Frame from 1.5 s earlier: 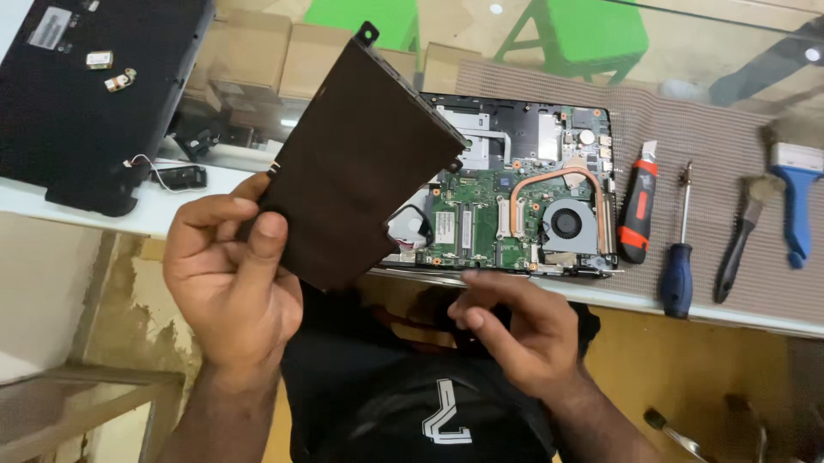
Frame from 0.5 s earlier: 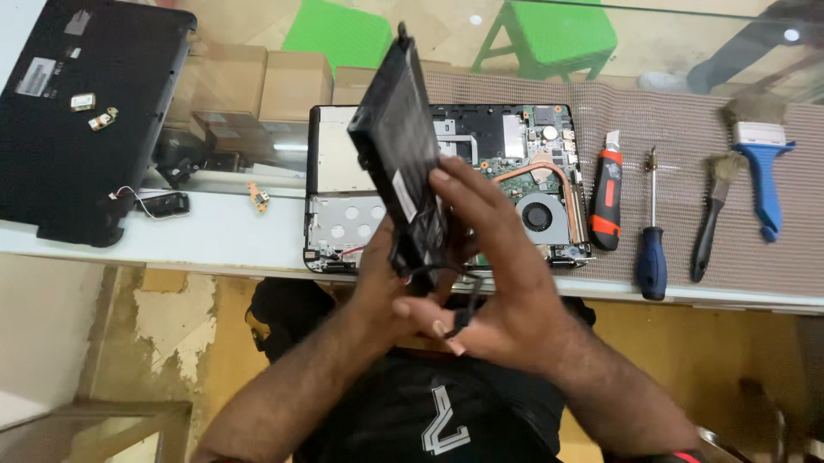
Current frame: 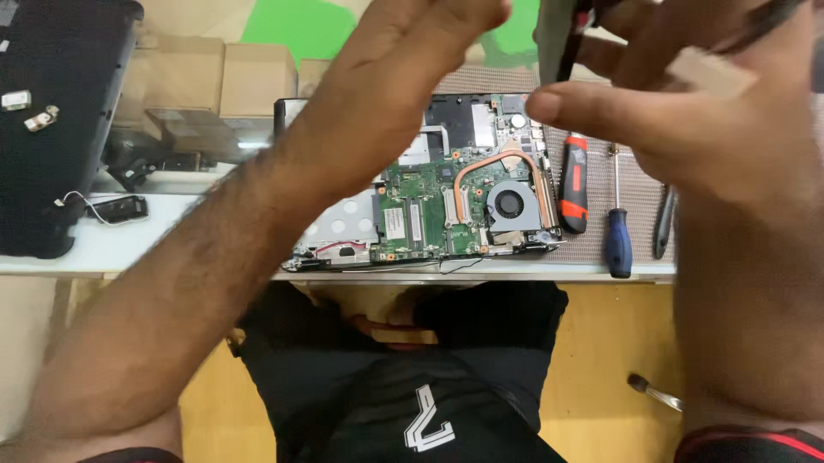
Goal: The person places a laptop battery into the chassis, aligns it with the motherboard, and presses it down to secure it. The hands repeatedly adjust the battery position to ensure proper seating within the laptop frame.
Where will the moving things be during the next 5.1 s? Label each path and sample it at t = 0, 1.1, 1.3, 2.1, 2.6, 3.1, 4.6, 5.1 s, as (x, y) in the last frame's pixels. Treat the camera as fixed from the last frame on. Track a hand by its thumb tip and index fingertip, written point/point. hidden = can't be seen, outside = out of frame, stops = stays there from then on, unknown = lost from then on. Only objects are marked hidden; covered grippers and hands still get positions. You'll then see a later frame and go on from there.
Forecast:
flat black laptop battery: (561, 32) (438, 123) (439, 124) (437, 122) (433, 119) stops
left hand: outside (369, 139)/(387, 96) (374, 143)/(388, 96) (397, 151)/(398, 104) (385, 136)/(390, 102) (353, 149)/(332, 108) stops
right hand: (533, 96)/(632, 4) (486, 163)/(441, 95) (486, 164)/(443, 97) (479, 142)/(443, 105) (471, 139)/(442, 107) (468, 141)/(439, 105) (467, 148)/(434, 91) (471, 144)/(439, 94)

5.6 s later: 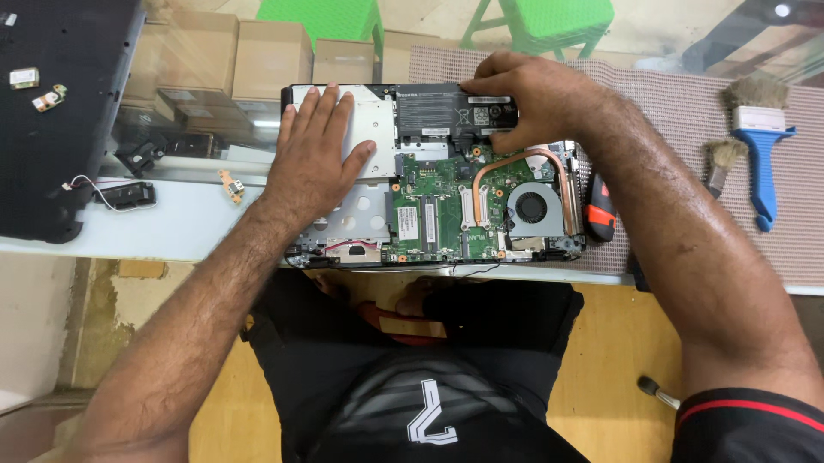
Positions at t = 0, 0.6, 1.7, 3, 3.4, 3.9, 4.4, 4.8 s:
flat black laptop battery: (455, 111) (455, 111) (453, 105) (469, 102) (461, 115) (448, 113) stops
right hand: (495, 141)/(461, 88) (489, 138)/(463, 86) (516, 135)/(475, 75) (505, 90)/(482, 71) (489, 108)/(468, 80) (475, 141)/(469, 88) stops

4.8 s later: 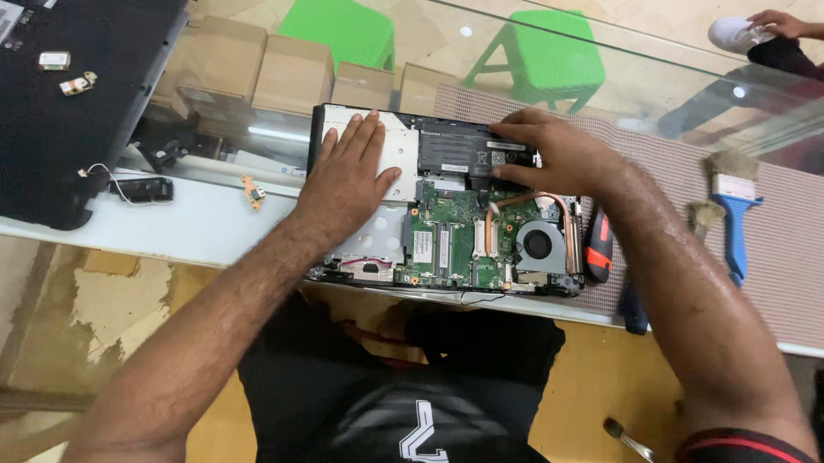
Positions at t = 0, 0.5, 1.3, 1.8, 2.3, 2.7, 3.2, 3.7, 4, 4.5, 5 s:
flat black laptop battery: (475, 150) (475, 150) (475, 147) (476, 150) (475, 148) (477, 146) (481, 152) (478, 148) (475, 149) (478, 135) (482, 130)
right hand: (497, 176)/(493, 133) (500, 188)/(475, 142) (501, 178)/(475, 142) (514, 180)/(477, 146) (527, 179)/(482, 139) (523, 179)/(484, 139) (531, 174)/(491, 139) (524, 176)/(486, 139) (521, 179)/(483, 138) (515, 172)/(481, 109) (509, 154)/(489, 98)

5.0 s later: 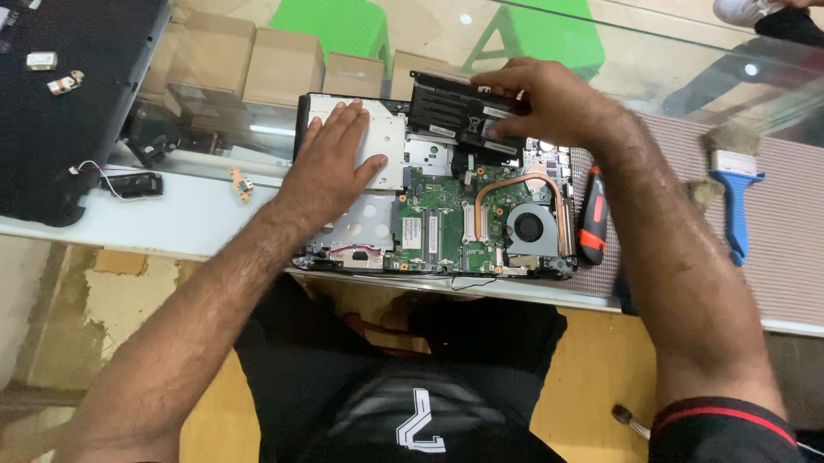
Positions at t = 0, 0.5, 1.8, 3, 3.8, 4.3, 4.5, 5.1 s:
flat black laptop battery: (467, 113) (487, 80) (476, 107) (472, 134) (465, 137) stops
left hand: (383, 160)/(366, 113) (383, 160)/(363, 114) (420, 130)/(417, 109) (443, 132)/(417, 111) (427, 141)/(419, 118) (425, 141)/(420, 114) (425, 141)/(420, 117) (427, 143)/(429, 119)
right hand: (495, 137)/(473, 80) (510, 91)/(502, 68) (506, 143)/(520, 65) (507, 132)/(502, 96) (502, 141)/(490, 105) stops

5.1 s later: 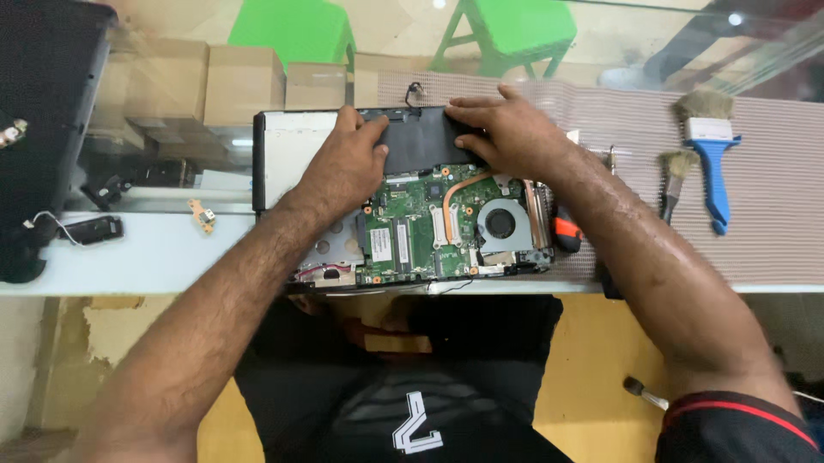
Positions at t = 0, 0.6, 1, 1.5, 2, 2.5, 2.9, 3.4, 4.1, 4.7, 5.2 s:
flat black laptop battery: (425, 139) (439, 136) (447, 138) (444, 139) (447, 136) (449, 140) (442, 139) (442, 141) (432, 139) stops
left hand: (385, 148)/(385, 123) (443, 135)/(445, 99) (451, 126)/(457, 102) (451, 126)/(464, 105) (455, 119)/(467, 104) (458, 116)/(469, 107) (458, 117)/(468, 105) (459, 119)/(468, 101) (364, 159)/(404, 112) (392, 176)/(395, 123) (393, 185)/(410, 136)
right hand: (458, 141)/(444, 108) (500, 126)/(486, 103) (491, 133)/(482, 109) (493, 131)/(478, 108) (493, 141)/(477, 104) (495, 144)/(480, 109) (495, 141)/(481, 94) (493, 144)/(481, 101) (501, 152)/(472, 119) stops

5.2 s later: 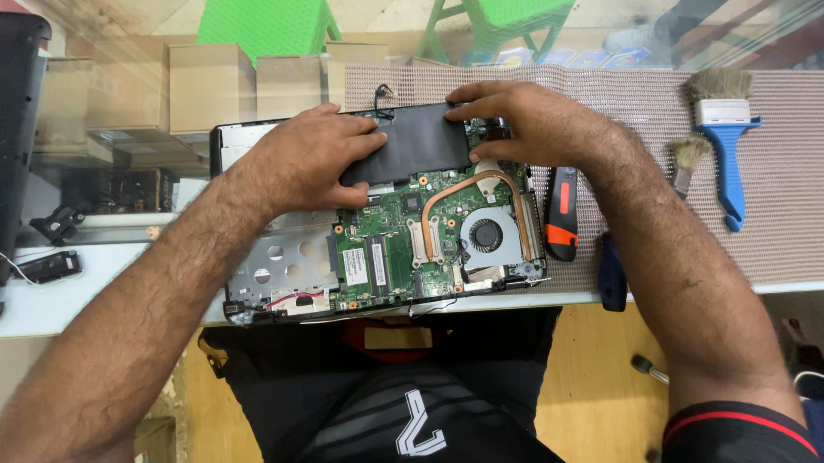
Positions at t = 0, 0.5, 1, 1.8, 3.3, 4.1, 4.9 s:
left hand: (367, 194)/(383, 137) (366, 193)/(392, 133) (366, 190)/(384, 126) (405, 176)/(395, 108) (399, 152)/(388, 97) (401, 153)/(399, 101) (375, 147)/(382, 120)
right hand: (479, 155)/(447, 113) (474, 157)/(448, 117) (473, 158)/(447, 121) (459, 133)/(443, 84) (450, 152)/(442, 102) (452, 147)/(440, 97) (452, 148)/(439, 91)

